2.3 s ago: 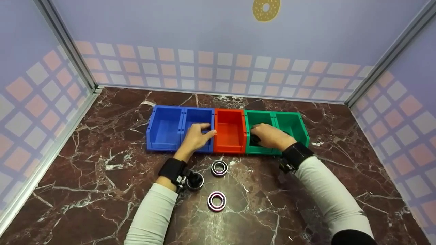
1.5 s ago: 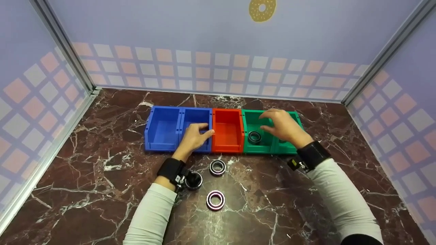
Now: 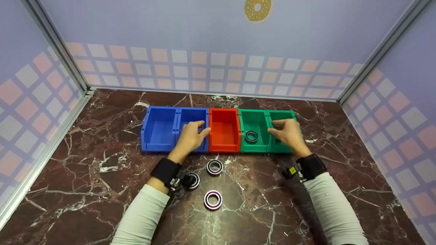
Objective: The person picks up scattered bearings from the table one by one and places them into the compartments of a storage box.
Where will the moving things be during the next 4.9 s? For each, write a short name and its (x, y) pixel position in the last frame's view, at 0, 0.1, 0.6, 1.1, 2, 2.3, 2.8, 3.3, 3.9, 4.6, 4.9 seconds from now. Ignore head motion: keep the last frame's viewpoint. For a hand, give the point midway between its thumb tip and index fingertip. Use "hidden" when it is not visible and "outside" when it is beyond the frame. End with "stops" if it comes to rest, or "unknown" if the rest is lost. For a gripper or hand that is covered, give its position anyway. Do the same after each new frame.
black and silver ball bearing: (213, 200) (213, 200) (213, 200) (213, 200) (214, 200) (214, 201) (214, 200) (215, 200) (215, 198) (218, 189) (219, 183)
left hand: (205, 122) (205, 122) (216, 150) (218, 188) (217, 206) (215, 204) (215, 203) (214, 203) (215, 201) (220, 189) (221, 185)

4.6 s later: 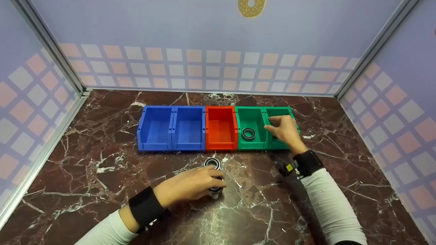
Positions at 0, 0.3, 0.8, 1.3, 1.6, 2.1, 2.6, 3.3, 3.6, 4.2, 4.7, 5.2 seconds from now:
black and silver ball bearing: (216, 186) (217, 181) (216, 171) (217, 163) (217, 156) (217, 144) (215, 133) (218, 123) (220, 120) (220, 118) (221, 121) (222, 123)
left hand: (217, 187) (218, 183) (217, 174) (218, 165) (219, 159) (219, 147) (218, 135) (221, 124) (222, 121) (223, 118) (223, 120) (224, 123)

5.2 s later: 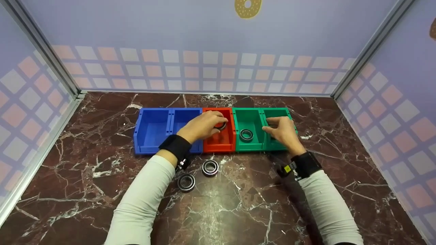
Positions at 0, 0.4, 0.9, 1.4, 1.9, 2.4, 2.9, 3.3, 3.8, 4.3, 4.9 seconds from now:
black and silver ball bearing: (219, 125) (221, 126) (222, 129) (222, 133) stops
left hand: (221, 124) (223, 126) (222, 130) (222, 133) stops

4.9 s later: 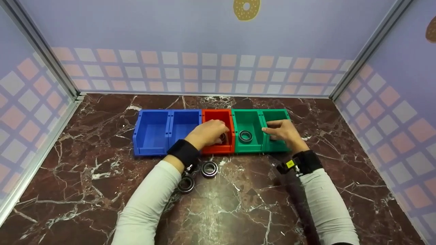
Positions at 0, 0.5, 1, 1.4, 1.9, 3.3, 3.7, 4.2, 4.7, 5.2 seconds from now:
left hand: (221, 136) (221, 147) (215, 163) (213, 168) (214, 171) (210, 172) (210, 171) (210, 171) (208, 169) (206, 167)

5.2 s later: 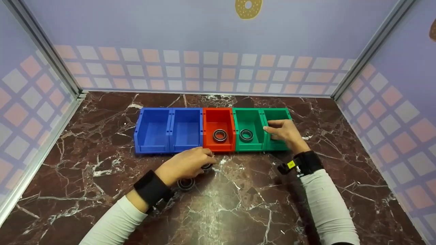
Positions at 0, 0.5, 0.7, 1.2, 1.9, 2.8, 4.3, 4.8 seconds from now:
black and silver ball bearing: (206, 163) (202, 161) (202, 160) (199, 158) (196, 152) (192, 141) (190, 125) (190, 124)
left hand: (207, 166) (203, 164) (203, 162) (200, 160) (198, 154) (195, 142) (193, 124) (194, 123)

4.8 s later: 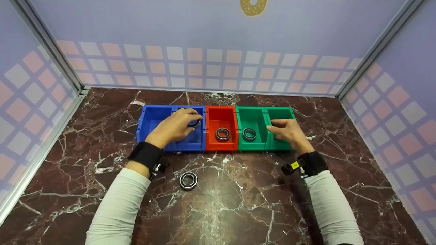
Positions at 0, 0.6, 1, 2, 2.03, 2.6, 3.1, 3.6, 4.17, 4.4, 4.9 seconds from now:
black and silver ball bearing: (193, 122) (192, 123) (192, 125) (194, 129) stops
left hand: (196, 121) (194, 122) (195, 123) (194, 129) stops

